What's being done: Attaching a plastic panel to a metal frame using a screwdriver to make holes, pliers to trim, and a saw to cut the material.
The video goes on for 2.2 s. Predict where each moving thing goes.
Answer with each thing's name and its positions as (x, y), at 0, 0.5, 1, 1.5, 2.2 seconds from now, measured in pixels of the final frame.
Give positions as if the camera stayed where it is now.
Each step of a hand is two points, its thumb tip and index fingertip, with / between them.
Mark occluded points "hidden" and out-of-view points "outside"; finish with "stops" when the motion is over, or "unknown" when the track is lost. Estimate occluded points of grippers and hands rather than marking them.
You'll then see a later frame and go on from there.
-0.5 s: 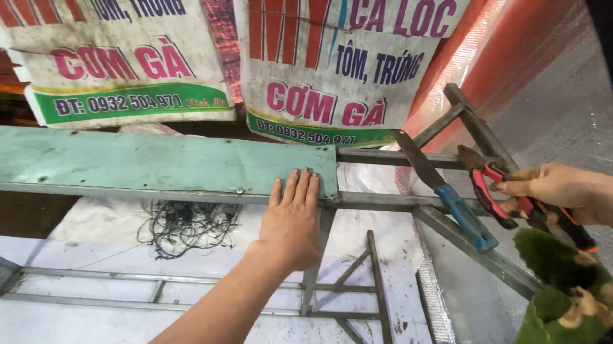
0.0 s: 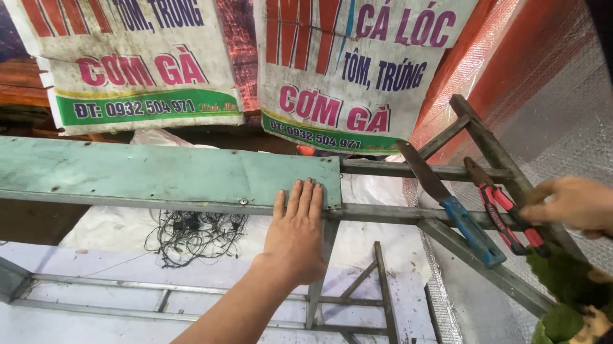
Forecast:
orange and black screwdriver: (545, 203) (483, 144) (332, 115) (264, 202) (184, 196)
left hand: (314, 246)/(320, 187) (325, 255)/(324, 193) (324, 211)/(322, 185) (304, 185)/(312, 190) (208, 151)/(235, 170)
right hand: (519, 208)/(529, 208) (468, 45)/(468, 68) (347, 74)/(333, 38) (237, 204)/(205, 176) (270, 185)/(245, 167)

